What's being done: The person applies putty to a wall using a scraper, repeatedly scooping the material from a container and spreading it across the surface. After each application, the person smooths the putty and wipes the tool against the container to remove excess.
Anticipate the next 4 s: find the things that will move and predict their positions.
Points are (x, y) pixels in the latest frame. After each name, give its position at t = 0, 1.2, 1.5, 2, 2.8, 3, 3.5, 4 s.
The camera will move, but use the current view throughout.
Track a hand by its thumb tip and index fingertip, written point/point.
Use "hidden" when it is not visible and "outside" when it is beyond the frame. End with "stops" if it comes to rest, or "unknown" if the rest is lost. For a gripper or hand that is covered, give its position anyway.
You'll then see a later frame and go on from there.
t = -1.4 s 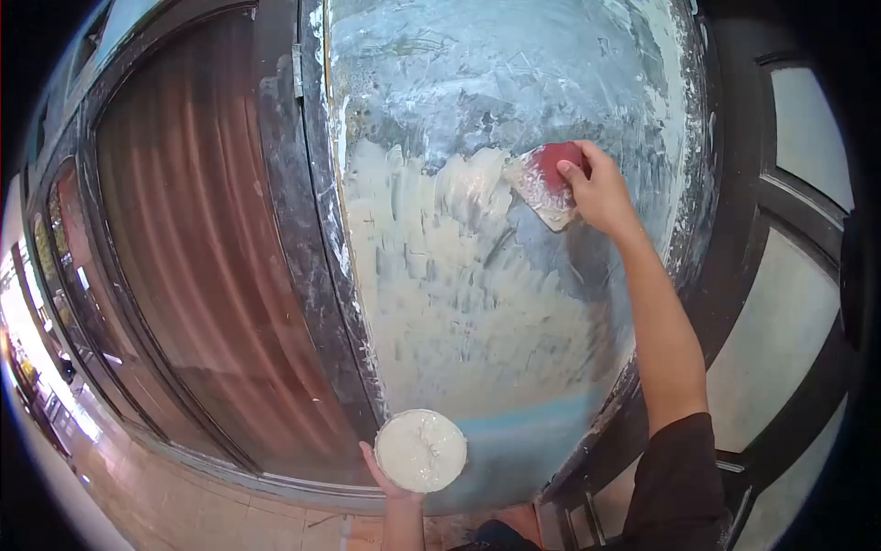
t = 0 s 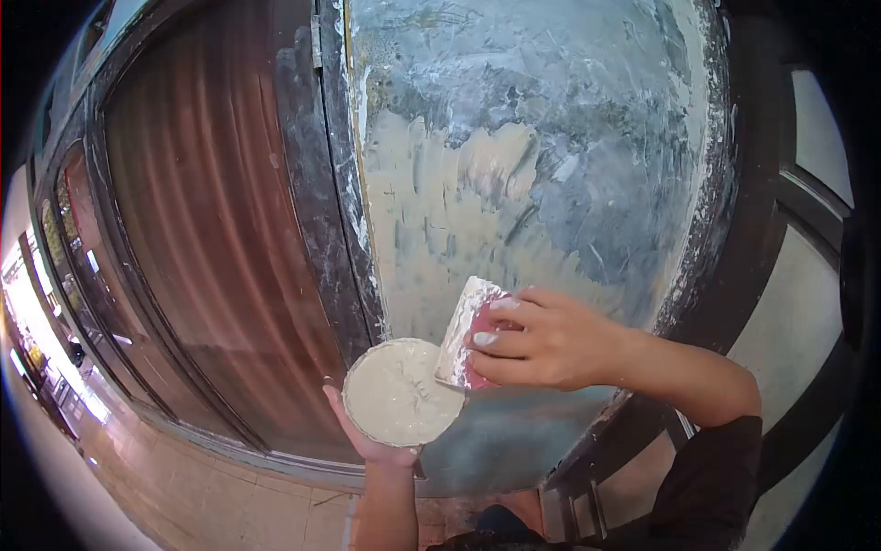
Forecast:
red plastic scraper: (475, 333) (505, 290) (590, 197) (578, 187) (571, 192) (584, 162) (581, 182) (539, 238)
right hand: (506, 368)/(479, 359) (546, 300)/(527, 285) (602, 177)/(604, 169) (592, 167)/(594, 158) (581, 174)/(585, 166) (598, 146)/(602, 140) (596, 163)/(600, 158) (582, 235)/(567, 216)

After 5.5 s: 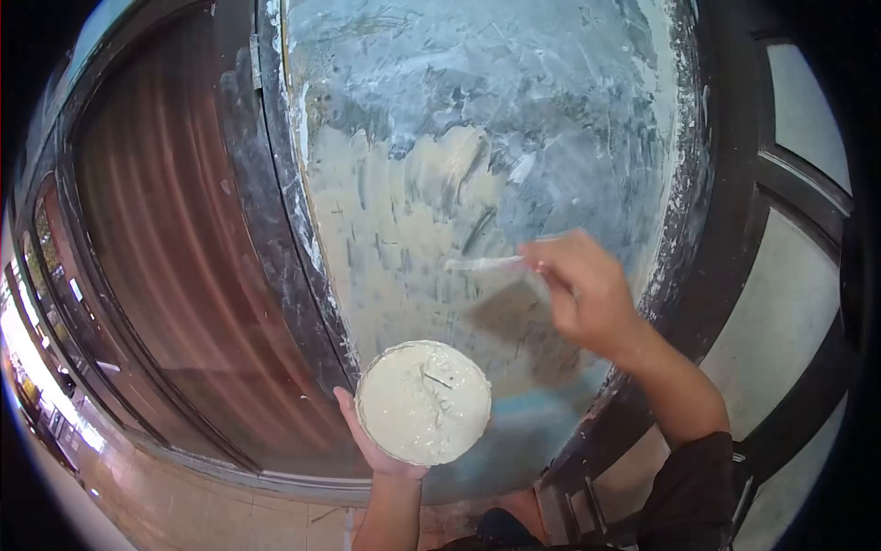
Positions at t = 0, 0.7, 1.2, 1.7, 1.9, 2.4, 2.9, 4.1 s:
round container of putty: (423, 404) (402, 400) (392, 406) (386, 416) (383, 421) (386, 424) (420, 428) (424, 430)
red plastic scraper: (496, 263) (543, 155) (534, 169) (538, 147) (543, 157) (560, 163) (512, 341) (493, 391)
left hand: (336, 392)/(400, 354) (319, 395)/(377, 354) (309, 403)/(364, 360) (302, 413)/(360, 370) (302, 417)/(360, 376) (301, 419)/(366, 376) (334, 416)/(400, 379) (349, 430)/(402, 391)
right hand: (545, 283)/(530, 264) (557, 132)/(560, 133) (547, 142)/(554, 140) (549, 121)/(555, 122) (556, 129)/(560, 130) (576, 130)/(577, 131) (502, 313)/(508, 318) (503, 427)/(485, 423)

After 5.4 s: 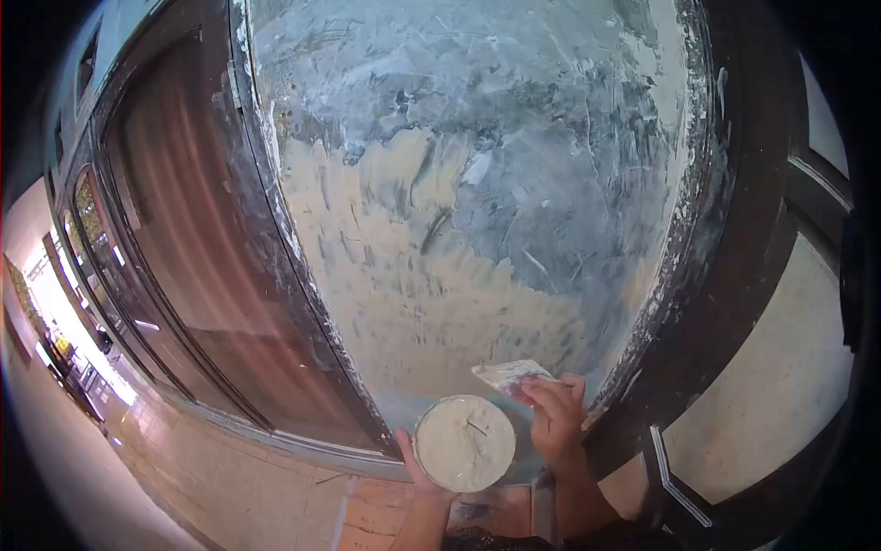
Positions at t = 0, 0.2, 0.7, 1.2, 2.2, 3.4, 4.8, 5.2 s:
round container of putty: (464, 444) (448, 442) (395, 431) (399, 435) hidden (408, 424) stops
red plastic scraper: (515, 377) (531, 350) (513, 244) (492, 225) (481, 254) (460, 374) (458, 423) (465, 417)
left hand: (393, 430)/(447, 404) (380, 433)/(431, 406) (332, 429)/(380, 396) (336, 436)/(383, 403) unknown
right hand: (532, 401)/(523, 392) (553, 361)/(553, 354) (536, 230)/(548, 212) (510, 207)/(517, 190) (491, 239)/(493, 224) (485, 392)/(467, 382) (463, 445)/(451, 435) (472, 445)/(460, 432)

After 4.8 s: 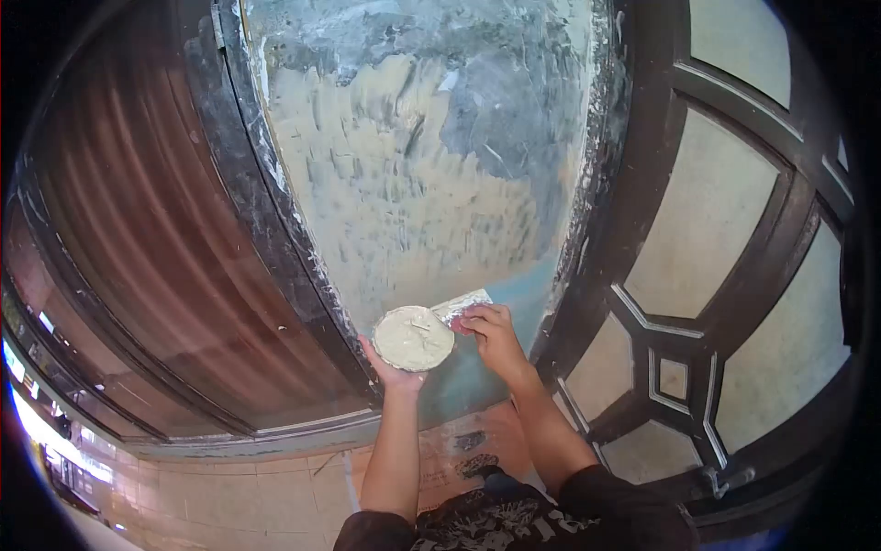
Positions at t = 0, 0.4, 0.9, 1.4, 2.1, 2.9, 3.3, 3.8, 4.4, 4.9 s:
round container of putty: (413, 339) (416, 335) (415, 329) (420, 331) (424, 326) (428, 321) (439, 313) (444, 309) stops
red plastic scraper: (464, 310) (467, 305) (465, 298) (453, 298) (447, 306) (450, 279) (480, 190) (470, 128) stops
left hand: (354, 339)/(395, 312) (359, 334)/(403, 308) (355, 328)/(399, 300) (360, 324)/(411, 299) unknown
right hand: (475, 330)/(463, 322) (480, 329)/(468, 319) (489, 312)/(468, 297) (474, 316)/(453, 304) (469, 323)/(449, 312) (472, 294)/(457, 281) (492, 184)/(491, 172) (471, 115)/(484, 104) (476, 103)/(485, 93) (473, 109)/(482, 101)

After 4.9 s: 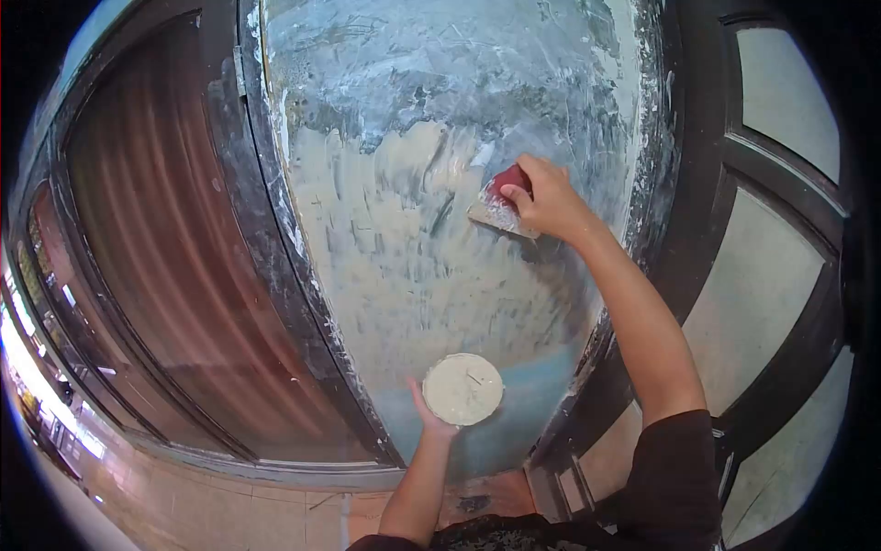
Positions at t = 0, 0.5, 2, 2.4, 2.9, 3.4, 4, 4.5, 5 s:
round container of putty: (463, 388) (463, 391) (415, 406) (414, 413) (425, 408) (438, 395) (425, 396) (426, 388) (426, 388)
red plastic scraper: (502, 202) (509, 193) (452, 393) (445, 406) (454, 394) (493, 297) (512, 225) (516, 211) (516, 204)
left hand: (404, 379)/(451, 359) (407, 380)/(452, 362) (356, 397)/(409, 375) (355, 403)/(408, 383) (364, 397)/(422, 375) (375, 385)/(435, 360) (364, 391)/(414, 363) (361, 388)/(413, 354) (363, 385)/(416, 354)
right hand: (507, 189)/(518, 178) (510, 182)/(522, 170) (468, 415)/(448, 408) (461, 428)/(442, 422) (474, 412)/(453, 402) (521, 295)/(517, 286) (522, 203)/(531, 202) (527, 191)/(535, 188) (527, 184)/(536, 183)

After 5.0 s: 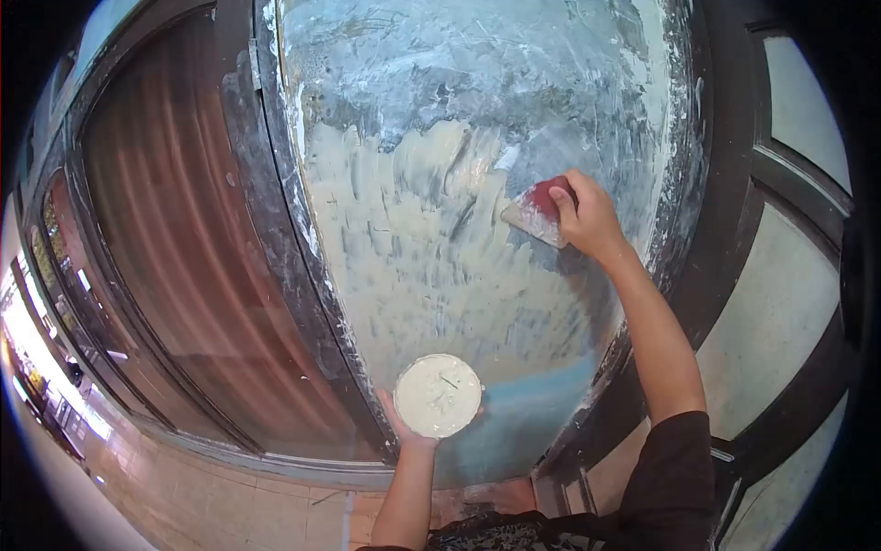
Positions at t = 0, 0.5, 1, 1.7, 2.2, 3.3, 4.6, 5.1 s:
round container of putty: (438, 395) (436, 397) (433, 399) (431, 402) (437, 403) (393, 402) (388, 427) (397, 428)
red plastic scraper: (540, 211) (542, 217) (540, 213) (539, 236) (545, 235) (461, 367) (432, 434) (439, 429)
left hand: (373, 389)/(429, 360) (372, 389)/(427, 360) (370, 393)/(426, 363) (368, 395)/(424, 365) (374, 399)/(424, 370) (329, 397)/(385, 367) (334, 421)/(379, 399) (342, 419)/(388, 400)
right hand: (552, 190)/(562, 190) (559, 192)/(567, 194) (554, 190)/(559, 190) (549, 217)/(556, 213) (561, 212)/(564, 215) (483, 391)/(467, 375) (444, 459)/(417, 451) (449, 454)/(425, 445)

